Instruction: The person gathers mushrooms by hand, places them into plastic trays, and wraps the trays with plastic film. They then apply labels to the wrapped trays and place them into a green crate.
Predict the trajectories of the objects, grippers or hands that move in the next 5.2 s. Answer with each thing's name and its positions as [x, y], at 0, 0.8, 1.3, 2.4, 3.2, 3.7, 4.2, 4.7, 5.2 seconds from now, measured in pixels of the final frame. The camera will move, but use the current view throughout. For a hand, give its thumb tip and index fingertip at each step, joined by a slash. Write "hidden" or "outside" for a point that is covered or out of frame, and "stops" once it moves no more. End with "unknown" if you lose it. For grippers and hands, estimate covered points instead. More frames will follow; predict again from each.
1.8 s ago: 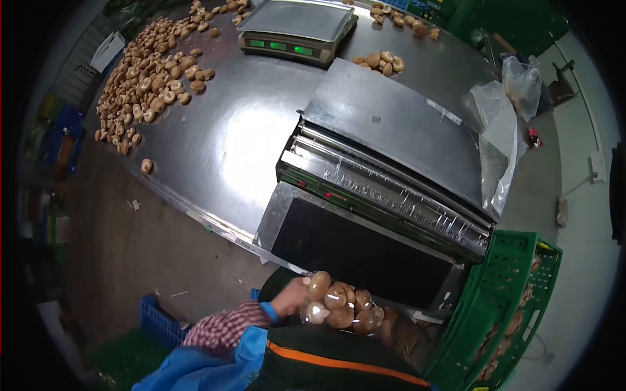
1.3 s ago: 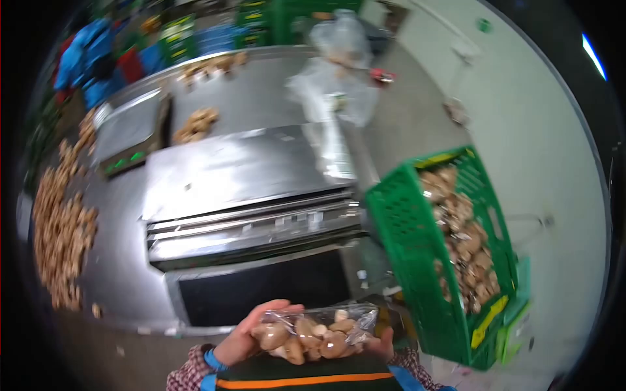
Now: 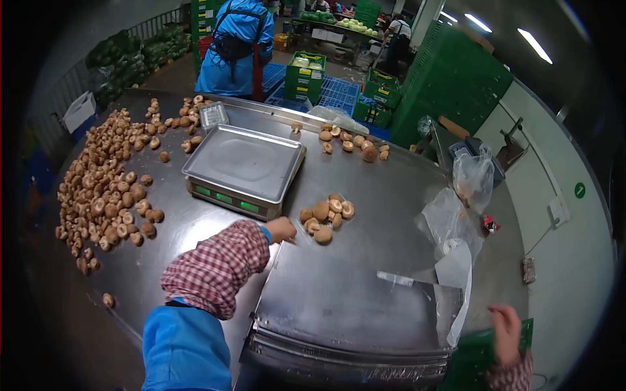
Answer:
clear tray of mushrooms: [326, 217] [343, 200] [388, 317] [417, 348] [392, 379] outside outside outside outside
left hand: [295, 241]/[291, 237] [321, 216]/[310, 182] [362, 331]/[363, 280] [374, 309]/[390, 318] [373, 369]/[370, 362] [299, 381]/[301, 386] outside outside outside
right hand: [493, 316]/[490, 310] [372, 212]/[372, 207] [411, 342]/[416, 334] [486, 303]/[482, 300] [433, 353]/[416, 356] outside outside unknown

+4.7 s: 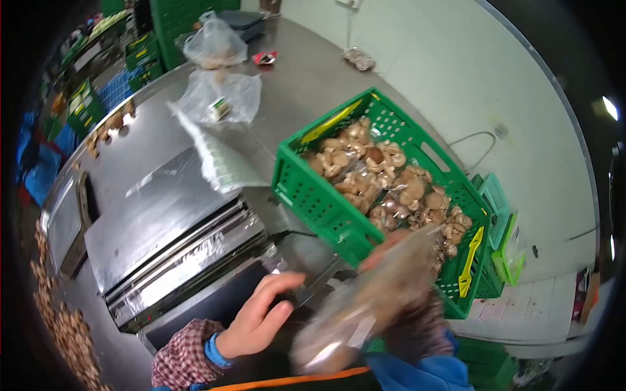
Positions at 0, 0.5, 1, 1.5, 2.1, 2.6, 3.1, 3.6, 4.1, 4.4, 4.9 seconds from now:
clear tray of mushrooms: [370, 298] [391, 221] hidden hidden hidden hidden hidden hidden hidden hidden hidden
sheet of sticker labels: [220, 159] [220, 159] [220, 159] [220, 159] [161, 186] [131, 344] [132, 344] [95, 362] [196, 372] [284, 315] [319, 288]
small green sticker label: hidden hidden hidden hidden hidden hidden hidden outside [406, 172] [333, 149] [345, 149]
left hand: [285, 309]/[294, 285] [171, 337]/[164, 329] [142, 356]/[161, 354] [131, 247]/[111, 227] [115, 209]/[145, 122] unknown
right hand: [424, 268]/[384, 244] [402, 209]/[396, 214] [284, 268]/[296, 261] [295, 268]/[301, 256] [315, 232]/[328, 196] [133, 363]/[88, 302] outside unknown

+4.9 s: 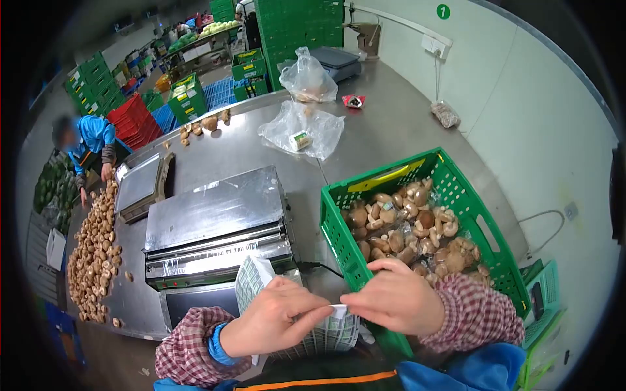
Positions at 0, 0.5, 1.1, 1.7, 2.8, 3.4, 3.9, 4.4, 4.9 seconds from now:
sheet of sticker labels: [293, 313] [278, 306] [304, 332] [304, 347] [302, 348] [295, 333] [304, 335] [294, 341] [322, 346]
small green sticker label: hidden [345, 322] [408, 232] hidden hidden hidden [406, 243] stops
small green sticker label: hidden hidden hidden hidden hidden [324, 317] [465, 180] [453, 195] [467, 243]
left hand: [325, 315]/[327, 310] [327, 324]/[327, 321] [303, 324]/[299, 320] [292, 359]/[290, 326] [302, 342]/[306, 327] [305, 320]/[316, 305] [266, 328]/[271, 317] [255, 337]/[260, 327] [296, 348]/[294, 340]
right hand: [361, 314]/[345, 302] [359, 329]/[349, 321] [408, 238]/[413, 224] [351, 337]/[330, 299] [330, 343]/[328, 327] [343, 324]/[325, 323] [466, 177]/[471, 170] [450, 193]/[455, 189] [471, 248]/[471, 238]

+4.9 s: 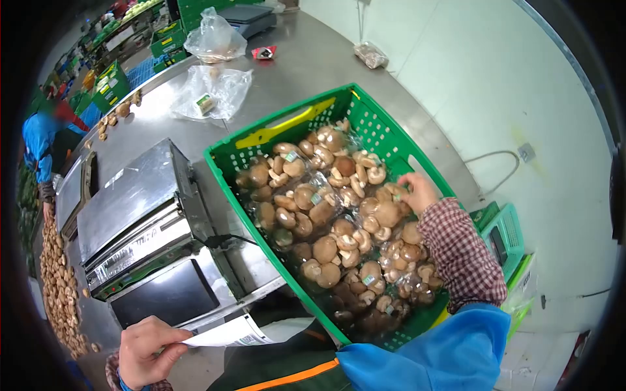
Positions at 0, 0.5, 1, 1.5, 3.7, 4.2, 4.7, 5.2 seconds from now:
sheet of sticker labels: [235, 334] [314, 327] [303, 320] [234, 319] [168, 143] stops
small green sticker label: [399, 190] [404, 207] [404, 207] [404, 207] hidden hidden hidden hidden
small green sticker label: hidden hidden [294, 337] [468, 255] hidden hidden hidden hidden
left hand: [184, 347]/[181, 338] [288, 347]/[293, 336] [271, 338]/[285, 322] [178, 329]/[185, 316] unknown
right hand: [405, 196]/[404, 184] [383, 327]/[371, 286] [317, 339]/[303, 323] [471, 254]/[472, 250] unknown

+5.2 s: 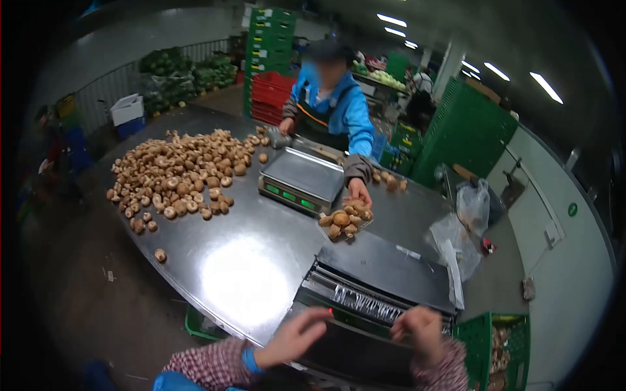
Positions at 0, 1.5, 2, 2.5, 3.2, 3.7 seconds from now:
clear tray of mushrooms: [345, 220] [345, 220] [345, 220] [404, 277] [384, 345] [365, 367]
left hand: [325, 328]/[330, 313] [378, 282]/[378, 256] [344, 301]/[335, 311] [393, 244]/[394, 248] [366, 312]/[361, 327] [305, 314]/[308, 325]
right hand: [404, 315]/[396, 324] [440, 306]/[450, 301] [443, 338]/[447, 346] [423, 263]/[419, 260] [421, 331]/[407, 340] [430, 376]/[429, 381]

